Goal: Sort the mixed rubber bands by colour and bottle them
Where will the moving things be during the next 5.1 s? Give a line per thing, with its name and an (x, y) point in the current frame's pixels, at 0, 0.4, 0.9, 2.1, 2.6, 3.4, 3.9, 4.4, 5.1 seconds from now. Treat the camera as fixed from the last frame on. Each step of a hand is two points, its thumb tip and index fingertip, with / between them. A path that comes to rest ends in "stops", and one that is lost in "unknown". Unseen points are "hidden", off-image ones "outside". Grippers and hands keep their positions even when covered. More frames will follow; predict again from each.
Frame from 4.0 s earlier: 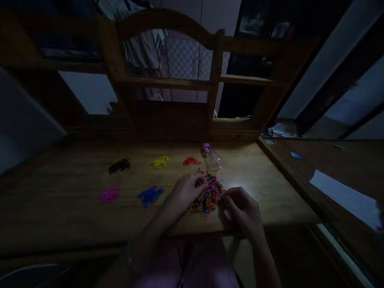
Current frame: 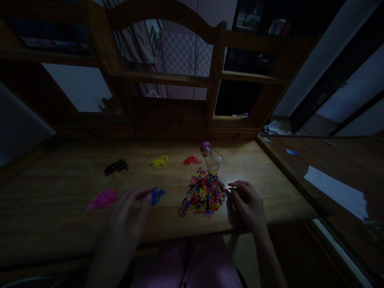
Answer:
left hand: (159, 205)/(161, 197) (183, 207)/(186, 198) (190, 207)/(191, 197) (190, 208)/(192, 206) (188, 205)/(189, 199) (186, 204)/(190, 207) (187, 204)/(191, 206) (187, 205)/(191, 207) (207, 217)/(212, 219)
right hand: (234, 190)/(230, 187) (229, 196)/(227, 192) (225, 198)/(225, 194) (227, 196)/(223, 190) (222, 195)/(217, 190) (220, 196)/(213, 190) (220, 197)/(216, 189) (223, 197)/(219, 192) (227, 192)/(227, 190)

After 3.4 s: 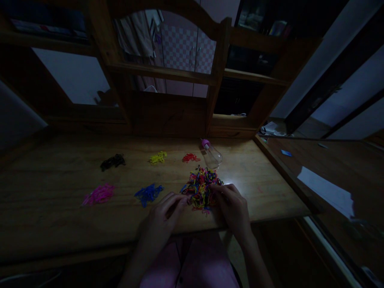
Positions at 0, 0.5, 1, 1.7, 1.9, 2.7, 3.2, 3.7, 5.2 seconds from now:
left hand: (185, 200)/(189, 203) (186, 200)/(190, 202) (186, 201)/(190, 203) (206, 214)/(210, 216) (205, 210)/(211, 210) (191, 192)/(192, 188) (187, 192)/(191, 188) (186, 192)/(190, 188) unknown
right hand: (219, 193)/(212, 187) (219, 194)/(215, 186) (222, 194)/(217, 189) (226, 189)/(226, 187) (226, 189)/(227, 186) (227, 182)/(223, 180) (217, 185)/(209, 182) (220, 183)/(215, 180) (208, 209)/(199, 198)

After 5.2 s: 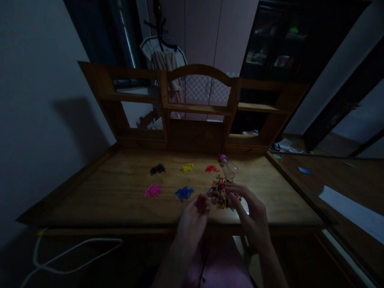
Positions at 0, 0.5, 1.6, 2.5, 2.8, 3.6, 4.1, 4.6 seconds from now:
small bunch of blue rubber bands: hidden hidden hidden (208, 189) (208, 188) (208, 189) (205, 186) (220, 186)
right hand: (233, 197)/(227, 191) (249, 192)/(246, 193) (249, 194)/(245, 197) (222, 182)/(217, 183) (222, 179)/(219, 178) (220, 180)/(219, 181) (229, 177)/(228, 179) (228, 185)/(226, 185)

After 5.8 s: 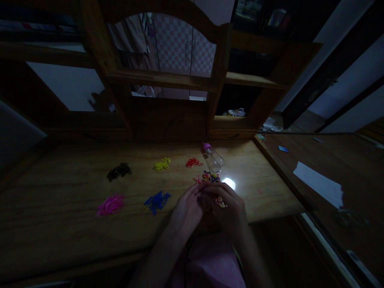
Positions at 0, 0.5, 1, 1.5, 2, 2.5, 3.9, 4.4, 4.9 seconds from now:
small bunch of blue rubber bands: hidden hidden hidden (162, 217) (143, 208) hidden hidden hidden hidden
left hand: (200, 185)/(206, 183) (179, 194)/(179, 201) unknown
right hand: (209, 195)/(206, 190) (223, 193)/(219, 191) (188, 196)/(182, 191) (184, 202)/(178, 201) (229, 203)/(225, 193) (246, 205)/(243, 197) (231, 202)/(227, 199) stops

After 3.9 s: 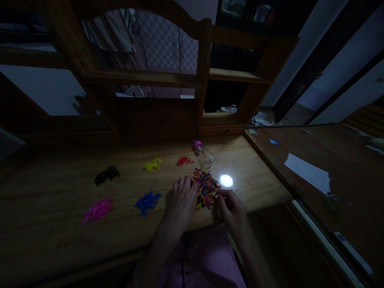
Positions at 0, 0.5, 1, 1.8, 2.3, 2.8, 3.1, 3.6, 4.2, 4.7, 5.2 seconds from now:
small bunch of yellow rubber bands: hidden hidden (192, 189) (139, 165) hidden hidden hidden hidden hidden hidden hidden
left hand: (197, 192)/(198, 190) (195, 178)/(194, 180) (195, 183)/(194, 180) (132, 158)/(144, 152) (146, 150)/(155, 148) (174, 146)/(178, 145) (177, 146)/(178, 146) (168, 164)/(167, 156) (193, 175)/(198, 171) (204, 175)/(207, 175) (207, 178)/(203, 176)

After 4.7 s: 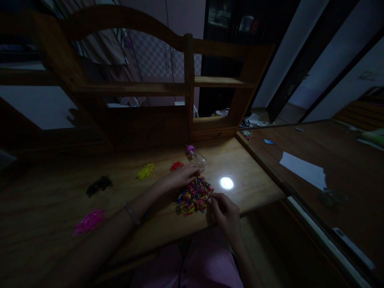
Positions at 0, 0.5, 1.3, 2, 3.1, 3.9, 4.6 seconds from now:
yellow rubber band: hidden (195, 179) (151, 170) hidden hidden hidden hidden
small bunch of red rubber bands: hidden hidden hidden hidden hidden (189, 189) (180, 185)
left hand: (197, 178)/(200, 178) (198, 181)/(196, 180) (155, 170)/(153, 172) (189, 188)/(192, 189) (194, 192)/(195, 191) (189, 192)/(192, 192) (179, 191)/(184, 188)
right hand: (215, 200)/(210, 198) (214, 200)/(209, 198) (214, 200)/(209, 199) (214, 199)/(210, 198) (211, 195)/(210, 193) (211, 191)/(211, 194) (198, 197)/(193, 193)

